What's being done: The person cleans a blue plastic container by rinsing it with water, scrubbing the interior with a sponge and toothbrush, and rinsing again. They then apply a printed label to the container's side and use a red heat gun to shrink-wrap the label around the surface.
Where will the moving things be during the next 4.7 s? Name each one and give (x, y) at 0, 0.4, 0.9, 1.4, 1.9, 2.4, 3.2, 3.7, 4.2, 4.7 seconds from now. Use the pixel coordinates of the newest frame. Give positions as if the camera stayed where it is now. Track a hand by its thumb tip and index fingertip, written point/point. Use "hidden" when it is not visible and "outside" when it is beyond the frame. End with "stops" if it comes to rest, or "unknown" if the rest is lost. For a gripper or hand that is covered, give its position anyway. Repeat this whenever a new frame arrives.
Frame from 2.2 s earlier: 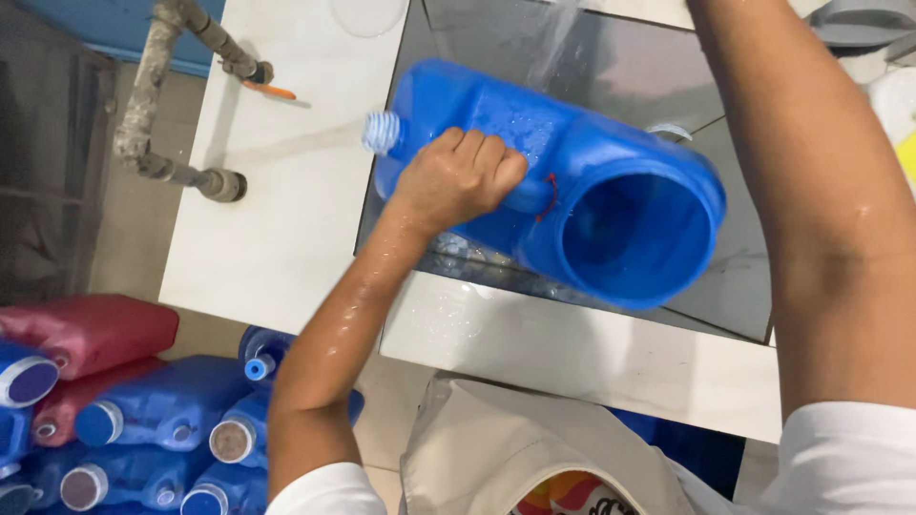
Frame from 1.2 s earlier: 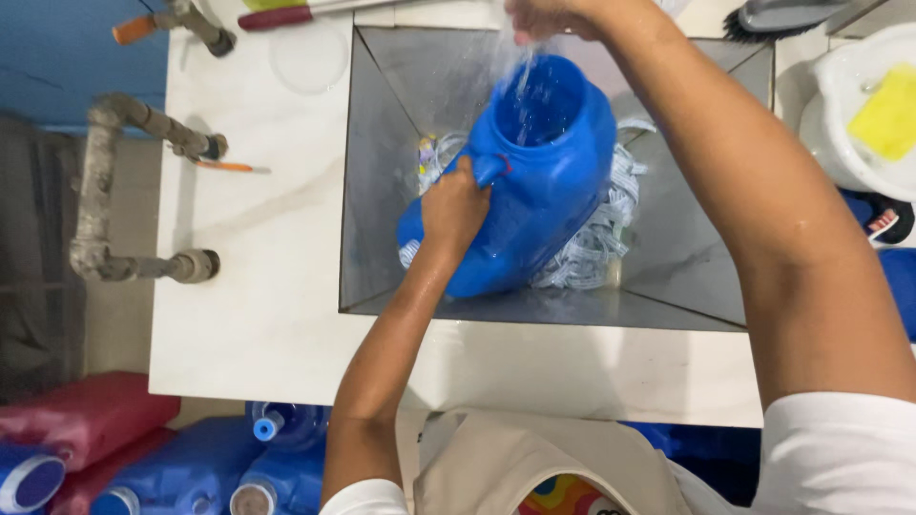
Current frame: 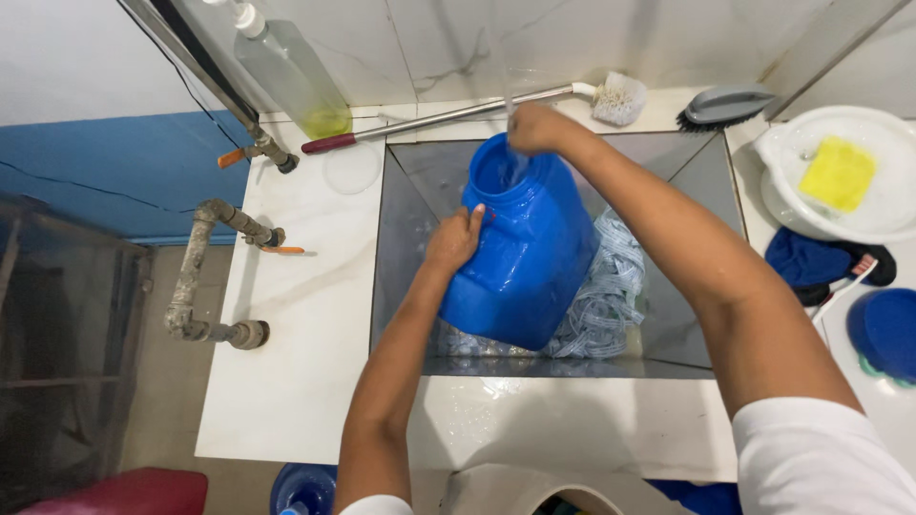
blue plastic water container: (521, 246) (514, 247) (589, 273) (601, 303) (607, 304) (552, 253) (565, 236) (543, 257) (428, 103) (377, 115)
red and white toothbrush: (842, 290) (801, 321) (817, 296) (691, 338) (709, 370) (847, 330) stops
left hand: (490, 202)/(472, 213) (488, 220)/(465, 220) (613, 292)/(595, 274) (622, 336)/(614, 320) (622, 337)/(614, 322) (550, 246)/(523, 241) (585, 179)/(561, 138) (528, 211)/(527, 226) (372, 256)/(413, 238) (271, 292)/(309, 265)
right hand: (503, 153)/(505, 153) (756, 261)/(763, 266) (831, 356)/(825, 329) (688, 350)/(694, 359) (751, 385)/(748, 381) (698, 229)/(699, 211) (504, 110)/(497, 118) (528, 216)/(513, 175) outside outside

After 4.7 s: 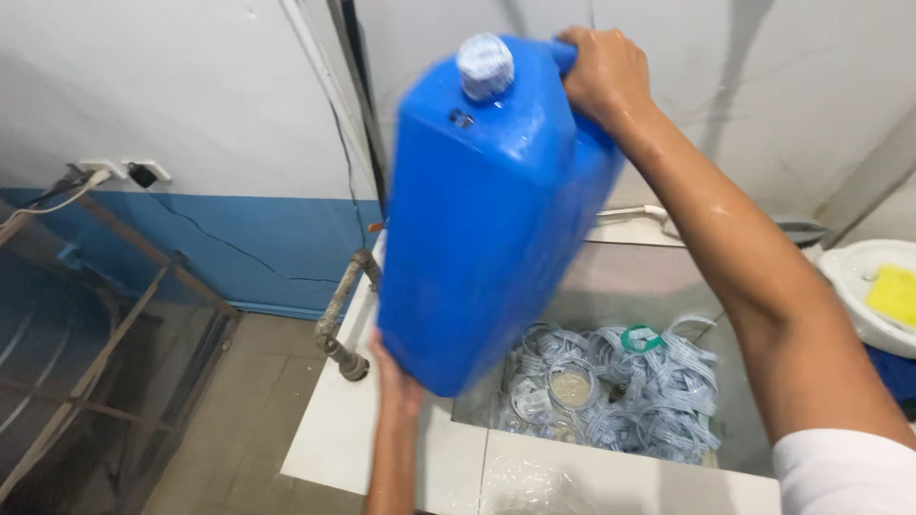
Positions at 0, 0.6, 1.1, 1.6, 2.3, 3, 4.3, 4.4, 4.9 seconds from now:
blue plastic water container: (490, 207) (529, 242) (654, 259) (768, 274) (752, 284) (748, 282) outside outside outside
orange valve handle on bent pipe: (402, 296) (402, 296) (402, 296) (388, 286) (370, 274) (376, 279) (398, 296) stops
left hand: (368, 339)/(396, 326) (376, 329)/(414, 321) (535, 166)/(540, 153) (376, 250)/(378, 252) (369, 257)/(351, 255) (385, 273)/(372, 268) (654, 331)/(674, 286) (693, 355)/(721, 315) outside
right hand: (544, 82)/(560, 64) (595, 127)/(611, 122) (685, 283)/(663, 278) (681, 309)/(659, 302) (680, 312)/(659, 303) (681, 310)/(660, 299) outside outside outside

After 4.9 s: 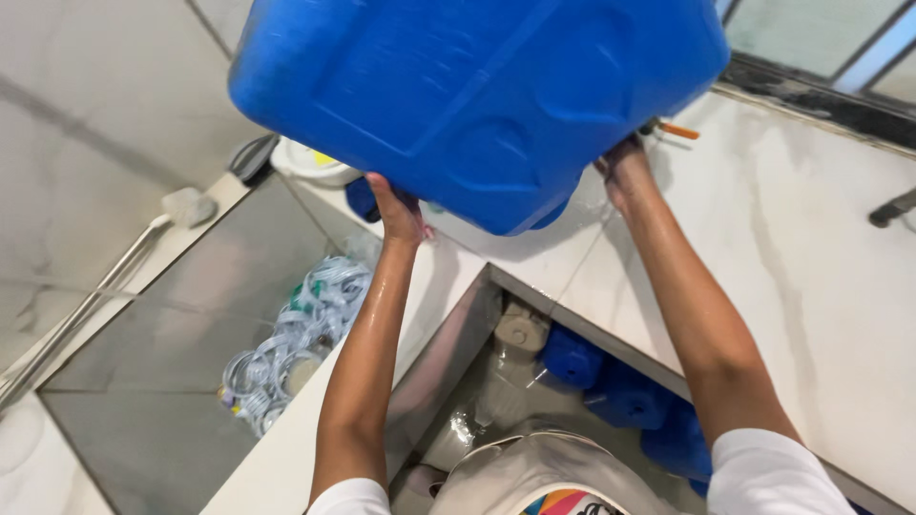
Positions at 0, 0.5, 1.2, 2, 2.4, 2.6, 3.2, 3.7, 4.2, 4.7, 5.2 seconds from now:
blue plastic water container: (479, 93) (585, 51) (618, 92) (616, 143) stops
round blue lid: (435, 171) (435, 171) (435, 171) (445, 153) (361, 203) (298, 241) (208, 308) (214, 313) (150, 291) (200, 262) (193, 276)
left hand: (364, 176)/(374, 135) (480, 146)/(540, 147) (566, 233)/(523, 212) (446, 191)/(450, 182) (373, 251)/(378, 235) (325, 287)/(329, 269) (249, 326)/(246, 313) (167, 283)/(202, 285) (197, 313)/(201, 301) outside (74, 411)/(46, 399)
right hand: (607, 113)/(603, 105) outside (699, 52)/(682, 66) (651, 232)/(651, 219) (644, 209)/(652, 212) (666, 200)/(664, 206) (164, 278)/(172, 283) (123, 288)/(130, 294) (192, 288)/(176, 285) (247, 287)/(227, 294) (243, 306)/(214, 308)

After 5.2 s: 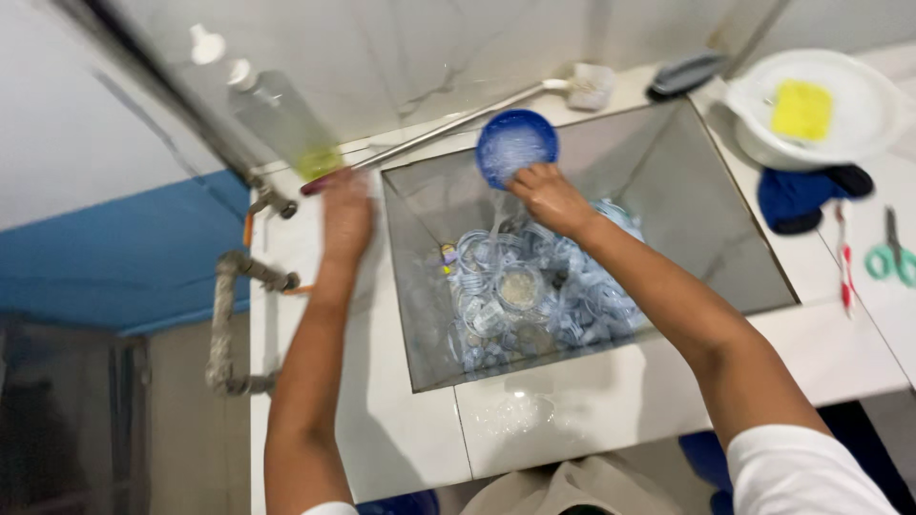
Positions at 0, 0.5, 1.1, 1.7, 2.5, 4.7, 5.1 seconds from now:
round blue lid: (517, 147) (545, 204) (642, 205) outside outside stops
left hand: (371, 197)/(362, 174) (525, 240)/(527, 227) (619, 203)/(614, 201) (847, 504)/(875, 514) outside outside outside
right hand: (530, 201)/(508, 185) (774, 233)/(780, 224) outside outside outside unknown

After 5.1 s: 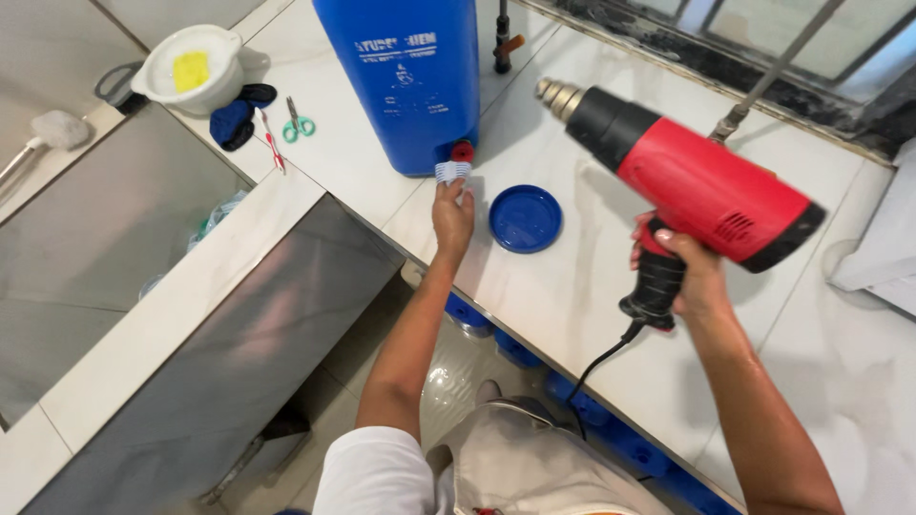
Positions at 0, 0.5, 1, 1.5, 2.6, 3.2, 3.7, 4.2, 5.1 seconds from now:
round blue lid: (524, 219) (524, 219) (524, 219) (524, 219) (524, 219) (526, 221) (618, 215) (717, 258) (747, 270)
red heat gun: (694, 186) (620, 210) (608, 213) (575, 211) (563, 205) (610, 187) hidden hidden outside
small printed shrink seal: (452, 172) (465, 153) (469, 157) (471, 163) (471, 165) (461, 153) stops
left hand: (467, 187)/(462, 174) (478, 182)/(482, 176) (483, 191)/(486, 179) (458, 161)/(472, 161) (454, 169)/(470, 165) (491, 235)/(493, 220) (601, 241)/(599, 232) (680, 255)/(673, 260) (694, 247)/(697, 257)
right hand: (665, 238)/(648, 222) (598, 252)/(591, 245) (583, 261)/(582, 247) (559, 249)/(561, 248) (552, 239)/(551, 244) (592, 229)/(592, 226) outside unknown

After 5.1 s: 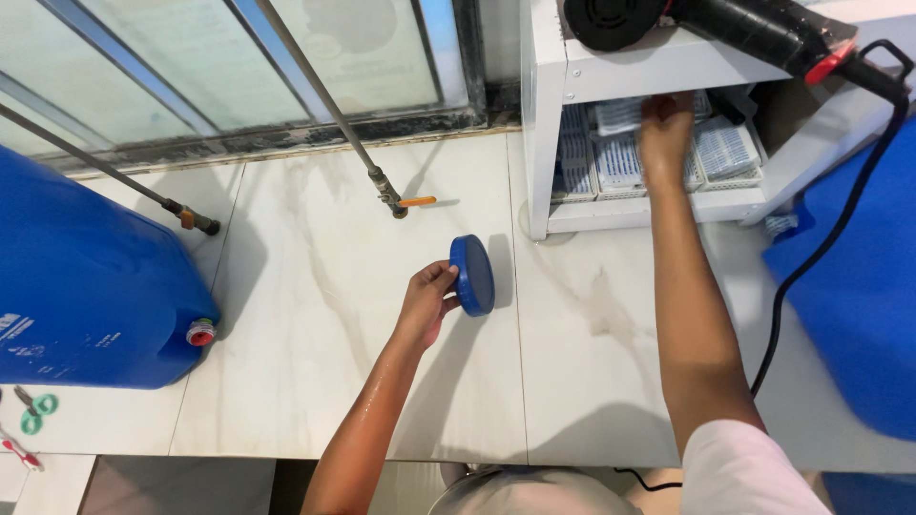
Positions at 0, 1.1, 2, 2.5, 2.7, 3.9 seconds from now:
round blue lid: (472, 275) (447, 301) (451, 301) (443, 298) (430, 264) (461, 278)
large printed shrink band: hidden (479, 277) (464, 270) (462, 274) (427, 267) (448, 268)
left hand: (455, 266)/(465, 270) (451, 261)/(468, 266) (460, 264)/(467, 266) (452, 265)/(461, 268) (411, 254)/(419, 253) (429, 276)/(444, 269)
right hand: (645, 106)/(655, 85) (499, 265)/(504, 255) (478, 263)/(480, 243) (477, 267)/(488, 248) (487, 274)/(485, 261) (489, 234)/(477, 220)

